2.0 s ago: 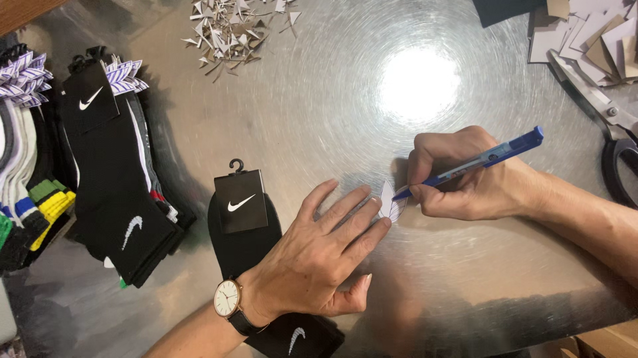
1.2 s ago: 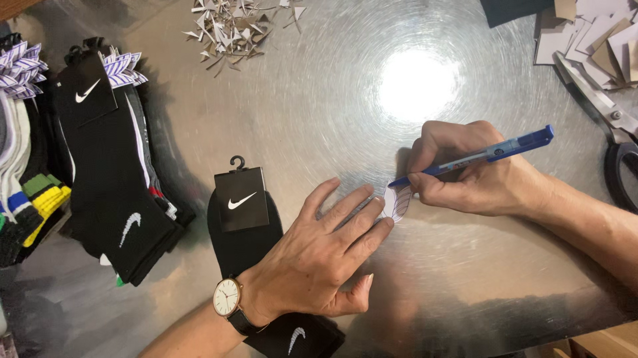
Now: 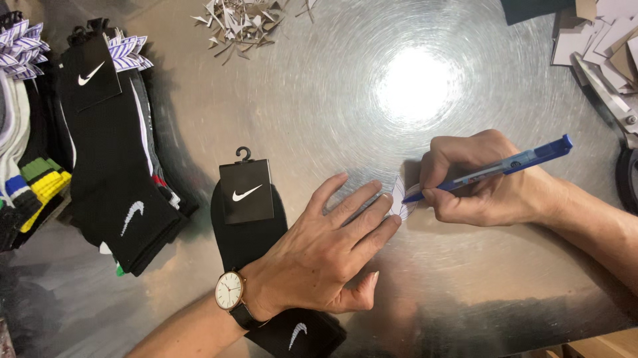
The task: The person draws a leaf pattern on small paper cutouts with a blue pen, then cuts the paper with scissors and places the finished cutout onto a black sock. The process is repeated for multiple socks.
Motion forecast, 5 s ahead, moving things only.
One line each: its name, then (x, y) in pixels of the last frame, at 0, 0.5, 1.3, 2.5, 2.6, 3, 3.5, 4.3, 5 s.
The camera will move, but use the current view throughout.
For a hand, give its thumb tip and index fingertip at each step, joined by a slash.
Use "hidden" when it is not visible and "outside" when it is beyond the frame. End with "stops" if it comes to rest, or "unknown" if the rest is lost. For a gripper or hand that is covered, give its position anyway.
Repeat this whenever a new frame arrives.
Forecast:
white leaf-shaped paper cutout: (402, 199) (402, 199) (402, 196) (400, 198) (400, 197) (399, 194) (399, 194) (395, 195) (387, 195)
left hand: (367, 276)/(393, 220) (366, 274)/(393, 223) (362, 275)/(392, 221) (363, 271)/(391, 218) (363, 272)/(392, 219) (364, 272)/(386, 226) (369, 276)/(384, 227) (368, 274)/(382, 230) (372, 276)/(389, 220)
right hand: (430, 197)/(440, 195) (425, 188)/(437, 183) (436, 204)/(448, 201) (420, 195)/(435, 191) (427, 197)/(439, 194) (430, 208)/(448, 203) (427, 210)/(441, 207) (428, 208)/(443, 200) (431, 187)/(439, 180)

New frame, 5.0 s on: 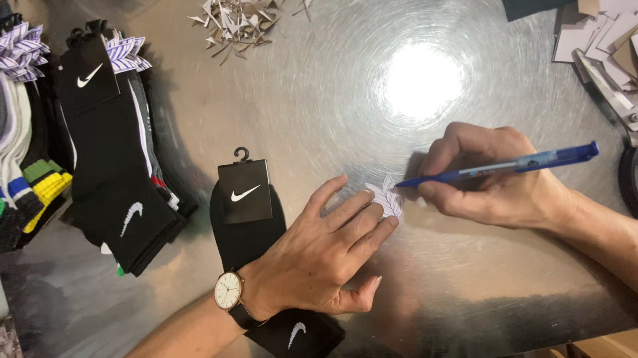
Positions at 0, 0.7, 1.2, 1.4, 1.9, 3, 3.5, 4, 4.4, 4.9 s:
blue ballpoint pen: (497, 167) (481, 196) (483, 199) (484, 192) (485, 194) (489, 199) (478, 199) (476, 203) (478, 198) (485, 199)
right hand: (431, 190)/(439, 183) (419, 220)/(430, 211) (418, 221)/(430, 213) (417, 210)/(431, 200) (419, 207)/(433, 199) (421, 217)/(435, 209) (413, 219)/(427, 211) (419, 224)/(431, 217) (413, 211)/(429, 202) (418, 213)/(434, 204)

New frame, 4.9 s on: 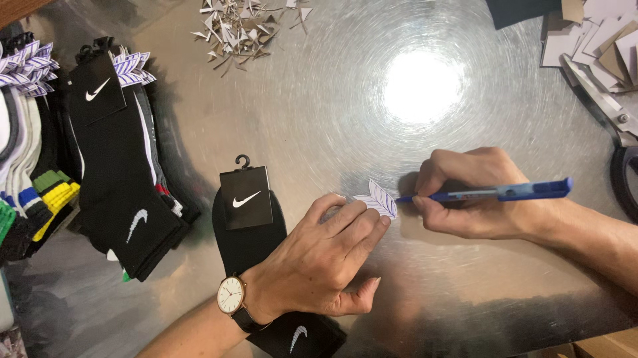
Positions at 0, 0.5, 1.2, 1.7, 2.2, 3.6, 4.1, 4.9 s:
blue ballpoint pen: (483, 194) (482, 196) (459, 132) (494, 149) (479, 176) (484, 181) (484, 185) (474, 190)
left hand: (372, 283)/(381, 225) (381, 286)/(364, 246) (388, 296)/(375, 233) (384, 286)/(373, 230) (380, 281)/(373, 222) stops
right hand: (417, 210)/(433, 201) (420, 220)/(427, 206) (463, 154)/(465, 163) (441, 169)/(445, 159) (417, 200)/(429, 193) (415, 193)/(430, 183) (418, 201)/(432, 192) (409, 210)/(420, 198)

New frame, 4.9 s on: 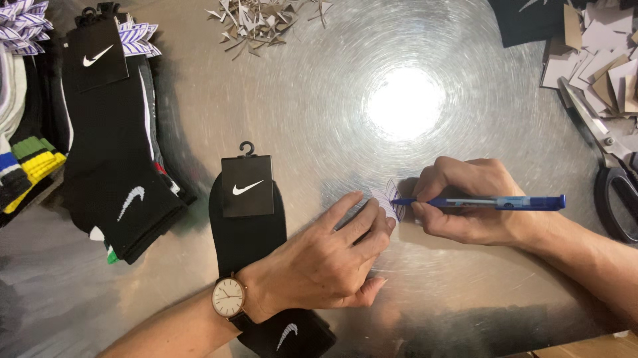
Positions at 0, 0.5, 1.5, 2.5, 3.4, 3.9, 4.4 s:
blue ballpoint pen: (478, 203) (483, 196) (483, 200) (476, 198) (481, 188) (481, 188) (483, 192)
right hand: (416, 217)/(427, 207) (418, 196)/(434, 187) (416, 208)/(430, 203) (415, 204)/(428, 194) (419, 190)/(430, 184) (419, 195)/(433, 193) (423, 202)/(438, 200)

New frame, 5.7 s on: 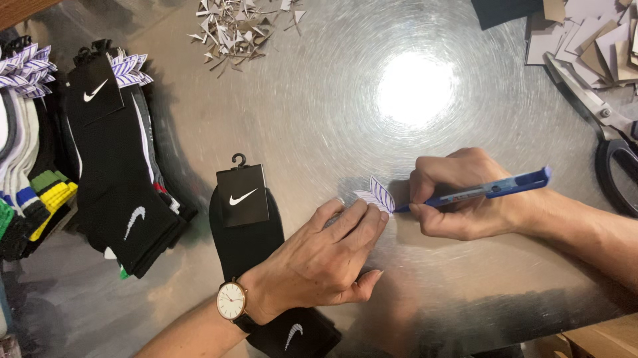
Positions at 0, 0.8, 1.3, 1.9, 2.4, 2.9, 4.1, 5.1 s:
blue ballpoint pen: (474, 194) (466, 199) (464, 187) (465, 187) (468, 190) (466, 198) (462, 177) (460, 181)
right hand: (414, 214)/(431, 209) (414, 222)/(426, 215) (404, 203)/(419, 194) (406, 201)/(419, 192) (407, 206)/(423, 199) (411, 218)/(425, 212) (406, 198)/(419, 190) (402, 194)/(416, 185)

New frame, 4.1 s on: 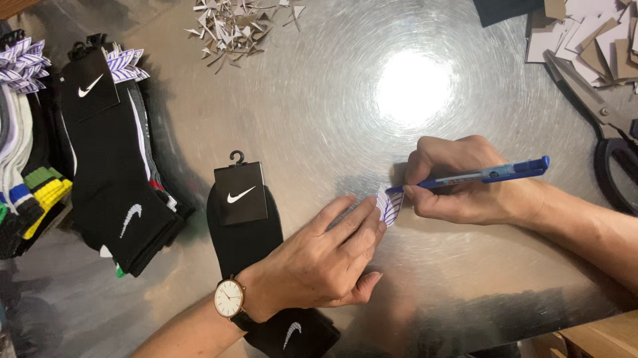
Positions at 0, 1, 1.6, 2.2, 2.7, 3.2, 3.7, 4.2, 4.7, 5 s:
blue ballpoint pen: (468, 178) (465, 182) (466, 188) (460, 199) (459, 207) (456, 197) (461, 200) (464, 195) (461, 190) (463, 197)
left hand: (378, 276)/(372, 227) (375, 277)/(369, 227) (377, 277)/(360, 238) (375, 277)/(360, 237) (372, 272)/(352, 246) (372, 274)/(359, 236) (358, 270)/(368, 228) (360, 271)/(369, 223) (356, 270)/(352, 243) (356, 272)/(349, 244)
right hand: (409, 199)/(423, 191) (406, 194)/(420, 186) (403, 199)/(417, 188) (403, 214)/(416, 202) (404, 223)/(414, 211) (404, 218)/(414, 208) (409, 227)/(421, 216) (411, 221)/(421, 211) (407, 212)/(417, 202) (410, 219)/(420, 210)

